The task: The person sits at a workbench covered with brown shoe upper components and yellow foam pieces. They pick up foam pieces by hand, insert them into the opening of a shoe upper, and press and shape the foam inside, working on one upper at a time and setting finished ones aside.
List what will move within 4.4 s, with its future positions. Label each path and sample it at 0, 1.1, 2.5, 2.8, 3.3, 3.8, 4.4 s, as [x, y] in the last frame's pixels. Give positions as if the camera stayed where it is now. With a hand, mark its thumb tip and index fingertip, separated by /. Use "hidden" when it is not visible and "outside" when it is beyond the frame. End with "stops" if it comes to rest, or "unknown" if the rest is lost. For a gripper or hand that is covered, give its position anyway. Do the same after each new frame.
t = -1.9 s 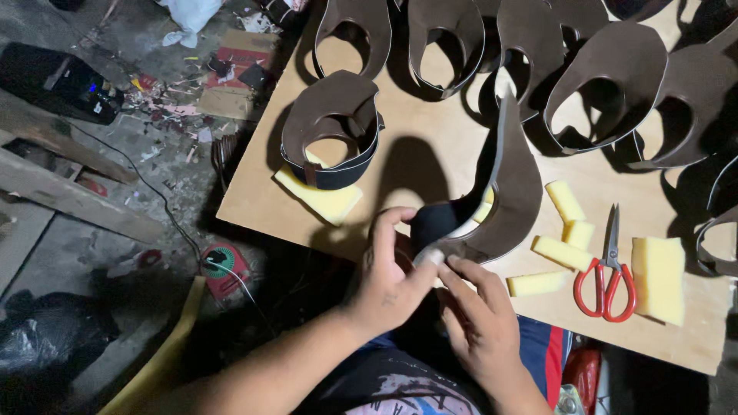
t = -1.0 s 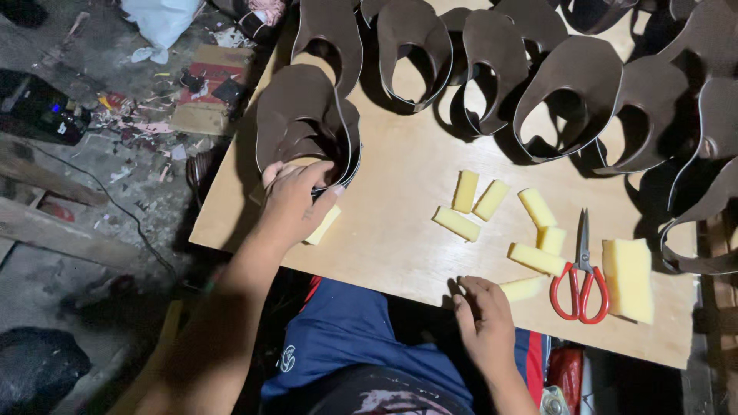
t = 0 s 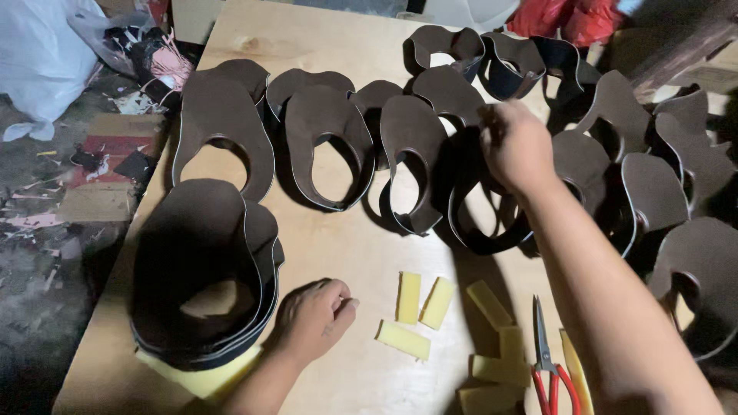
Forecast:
brown shoe upper: [444, 48] [516, 64] outside outside [289, 408] outside outside
small yellow foam strip: [404, 340] [404, 340] [404, 340] [405, 338] [382, 360] [358, 363] [351, 385]
left hand: [354, 304]/[344, 302] [353, 309]/[346, 294] outside/[353, 405] [356, 380]/[343, 349] [353, 382]/[358, 348] [352, 392]/[347, 360] [347, 392]/[366, 354]
right hand: [485, 130]/[482, 116] [560, 142]/[558, 127] outside [424, 381]/[424, 360] [389, 369]/[392, 360] [362, 377]/[370, 368] [357, 371]/[375, 361]

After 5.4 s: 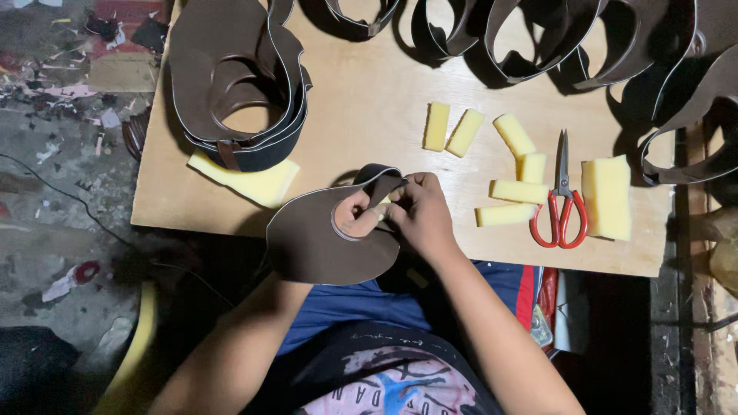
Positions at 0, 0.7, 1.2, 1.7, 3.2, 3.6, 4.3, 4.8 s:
brown shoe upper: [332, 231] [324, 233] [337, 207] [354, 251] [356, 236] [360, 229] [347, 237] [365, 267]
small yellow foam strip: [383, 207] [371, 194] hidden hidden hidden hidden hidden hidden
left hand: [376, 212]/[366, 218] [363, 188]/[371, 194] [368, 205]/[375, 197] [375, 228]/[383, 211] [382, 222]/[390, 195] [382, 224]/[385, 192] [379, 232]/[390, 218] [354, 201]/[350, 190]
right hand: [386, 208]/[399, 198] [372, 204]/[382, 201] [389, 197]/[394, 202] [395, 210]/[391, 215] [383, 215]/[395, 217] [393, 212]/[393, 207] [395, 208]/[396, 211] [379, 234]/[389, 223]

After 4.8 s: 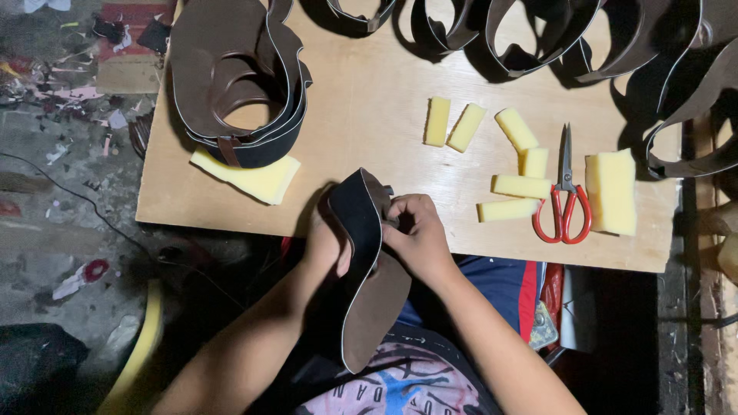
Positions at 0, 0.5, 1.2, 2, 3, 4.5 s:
brown shoe upper: [367, 263] [359, 262] [367, 262] [368, 271] [423, 148] [457, 193]
left hand: [355, 198]/[351, 187] [365, 211]/[365, 200] [372, 216]/[375, 207] [378, 219]/[384, 210] [375, 204]/[385, 199] [396, 221]/[383, 181]
right hand: [380, 229]/[390, 219] [379, 227]/[394, 211] [377, 220]/[395, 219] [392, 213]/[395, 212] [435, 190]/[432, 188] [427, 188]/[431, 180]

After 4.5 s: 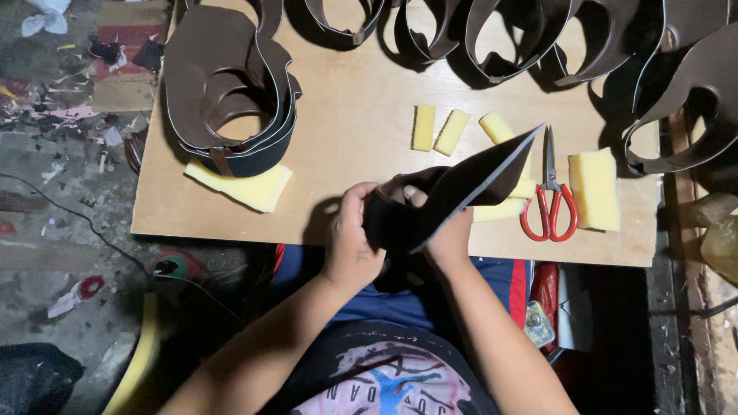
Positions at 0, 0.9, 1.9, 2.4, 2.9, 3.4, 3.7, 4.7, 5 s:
brown shoe upper: [444, 196] [453, 251] [334, 219] [405, 206] [376, 206] [386, 228] [384, 228] [383, 290] [386, 302]
red-handled scissors: [550, 188] [550, 188] [550, 188] [550, 185] [436, 286] [431, 286] [429, 284] [555, 193] [555, 193]
left hand: [386, 224]/[371, 186] [380, 244]/[393, 212] [370, 215]/[357, 175] [356, 180]/[369, 172] [352, 170]/[370, 163] [359, 179]/[373, 173] [357, 180]/[369, 174] [377, 220]/[380, 216] [383, 223]/[387, 227]
right hand: [415, 192]/[420, 184] [422, 233]/[420, 217] [504, 198]/[523, 188] [543, 211]/[551, 201] [448, 315]/[432, 296] [428, 306]/[422, 295] [430, 302]/[428, 300] [446, 249]/[454, 231] [406, 252]/[411, 237]

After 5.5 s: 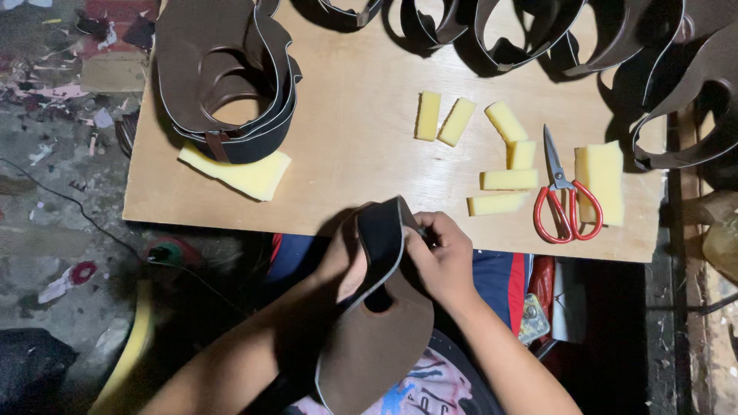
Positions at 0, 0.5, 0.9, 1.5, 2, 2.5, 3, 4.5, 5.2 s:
brown shoe upper: [377, 302] [423, 170] [434, 198] [462, 162] [433, 184] [416, 172] [357, 68] [212, 42] [212, 42]
left hand: [388, 226]/[392, 225] [387, 216]/[395, 202] [401, 192]/[405, 190] [384, 194]/[380, 175] [388, 197]/[396, 185] [380, 195]/[383, 193] [258, 126]/[230, 108] [364, 149]/[355, 150] [361, 160]/[352, 163]
right hand: [410, 233]/[416, 224] [431, 204]/[430, 201] [415, 198]/[417, 189] [429, 192]/[418, 198] [417, 194]/[423, 183] [407, 193]/[412, 181] [439, 213]/[438, 197] outside outside

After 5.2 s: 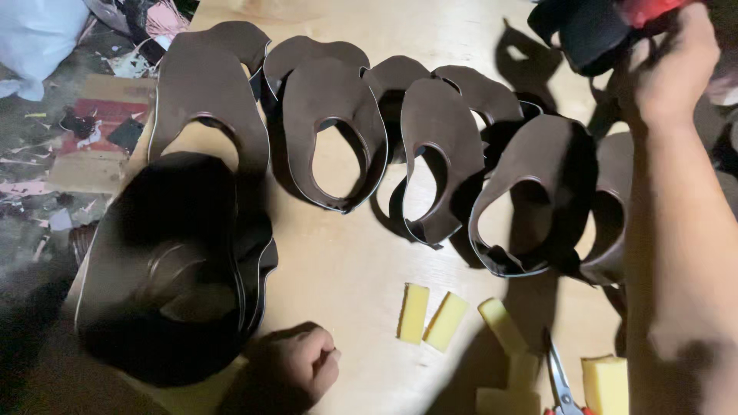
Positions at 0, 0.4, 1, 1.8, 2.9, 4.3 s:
brown shoe upper: [582, 32] [498, 223] [372, 366] [377, 309] [428, 304] [343, 337]
red-handled scissors: [562, 392] [562, 392] [562, 392] outside outside outside
large yellow foam block: [605, 386] [605, 386] [605, 386] outside outside outside
left hand: [334, 354]/[324, 355] [348, 369]/[352, 364] outside outside outside/[330, 377] outside
right hand: [649, 47]/[648, 22] [559, 410]/outside outside outside outside outside

